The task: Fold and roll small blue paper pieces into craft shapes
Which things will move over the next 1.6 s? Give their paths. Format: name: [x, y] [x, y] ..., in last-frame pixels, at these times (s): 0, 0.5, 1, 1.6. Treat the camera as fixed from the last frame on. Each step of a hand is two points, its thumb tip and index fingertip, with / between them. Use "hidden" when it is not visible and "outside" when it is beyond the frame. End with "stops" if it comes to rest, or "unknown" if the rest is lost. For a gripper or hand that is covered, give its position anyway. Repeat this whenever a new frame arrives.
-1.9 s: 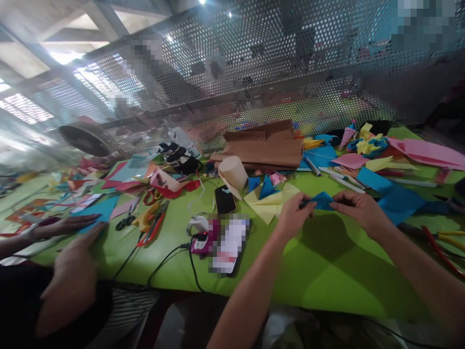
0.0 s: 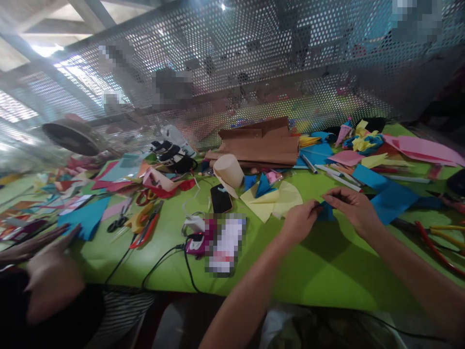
small folded blue paper triangle: [325, 210] [315, 198] [312, 201] [325, 189]
left hand: [320, 208]/[319, 216] [309, 198]/[309, 207] [312, 196]/[310, 203] [309, 194]/[313, 206]
right hand: [325, 197]/[325, 199] [321, 201]/[328, 213] [318, 205]/[327, 214] [326, 196]/[330, 203]

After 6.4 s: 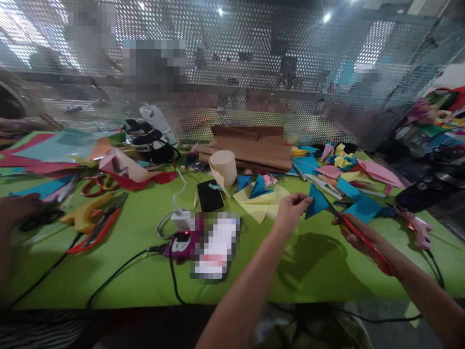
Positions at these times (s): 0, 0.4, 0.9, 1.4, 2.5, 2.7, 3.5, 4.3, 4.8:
right hand: [344, 232]/[332, 219] [344, 232]/[334, 224] [340, 230]/[334, 226] [340, 233]/[334, 225] [335, 231]/[330, 225] [334, 232]/[330, 221] [332, 229]/[328, 224] [340, 233]/[332, 217] [363, 233]/[353, 221]

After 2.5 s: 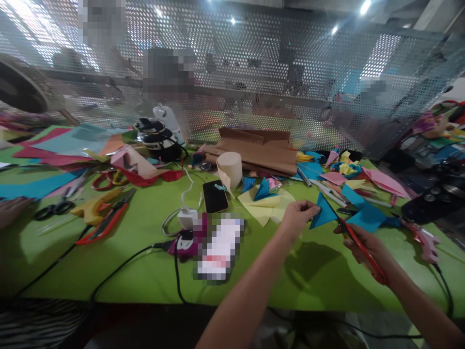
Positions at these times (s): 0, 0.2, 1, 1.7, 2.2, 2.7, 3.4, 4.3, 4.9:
small folded blue paper triangle: [323, 212] [322, 212] [323, 214] [324, 215] [315, 206] [325, 221] [317, 215] [313, 203] [328, 196]
scissors with red and yellow handles: [353, 236] [351, 235] [351, 235] [357, 237] [365, 239] [388, 236] stops
left hand: [325, 207]/[318, 212] [325, 207]/[317, 212] [327, 208]/[317, 214] [327, 209]/[317, 214] [317, 202]/[309, 207] [330, 217]/[320, 221] [319, 210]/[311, 215] [312, 200]/[309, 203] [262, 196]/[263, 192]
right hand: [340, 238]/[335, 232] [339, 240]/[334, 228] [336, 236]/[333, 231] [345, 240]/[337, 225] [368, 243]/[357, 229] unknown

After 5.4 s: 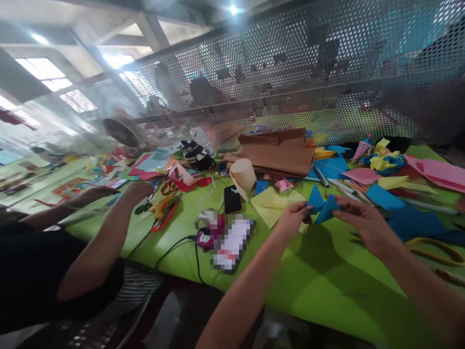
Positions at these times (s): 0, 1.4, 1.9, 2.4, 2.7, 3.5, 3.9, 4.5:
small folded blue paper piece: [315, 200] [320, 204] [322, 206] [324, 207] [325, 207] [321, 203] [324, 208] [324, 214]
left hand: [314, 206]/[313, 213] [321, 212]/[324, 208] [322, 213]/[327, 208] [328, 223]/[331, 207] [324, 221]/[332, 207] [319, 211]/[317, 219] [313, 203]/[321, 203] [319, 207]/[321, 212]
right hand: [333, 210]/[332, 206] [332, 207]/[336, 204] [332, 208]/[336, 206] [331, 208]/[336, 206] [331, 208]/[337, 204] [337, 204]/[331, 196] [333, 208]/[332, 206] [330, 210]/[331, 209]

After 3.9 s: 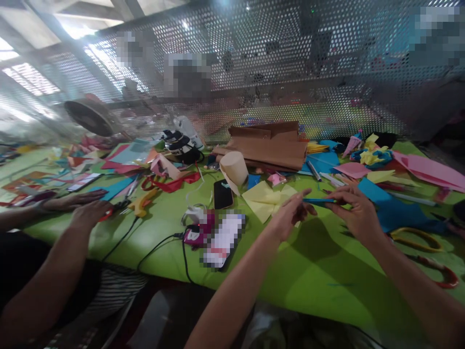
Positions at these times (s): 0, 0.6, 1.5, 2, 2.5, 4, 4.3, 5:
small folded blue paper triangle: [318, 202] [316, 204] [321, 214] [326, 212] [313, 199] [326, 203] [321, 201] [314, 208]
small folded blue paper piece: [318, 202] [317, 208] [321, 215] [326, 213] [313, 200] [326, 204] [321, 202] [315, 211]
left hand: [307, 196]/[315, 196] [313, 201]/[314, 206] [316, 211]/[322, 214] [319, 214]/[320, 219] [310, 202]/[308, 213] [317, 210]/[311, 219] [316, 205]/[312, 215] [313, 201]/[309, 207]

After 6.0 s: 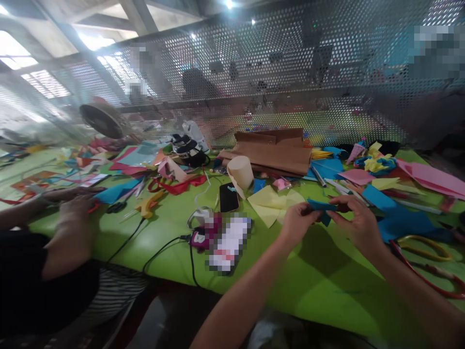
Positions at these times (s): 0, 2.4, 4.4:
small folded blue paper piece: [324, 214] [332, 249] [332, 249]
pink hot glue gun: hidden outside [356, 228]
right hand: [329, 210]/[330, 205] outside [343, 237]/[340, 242]

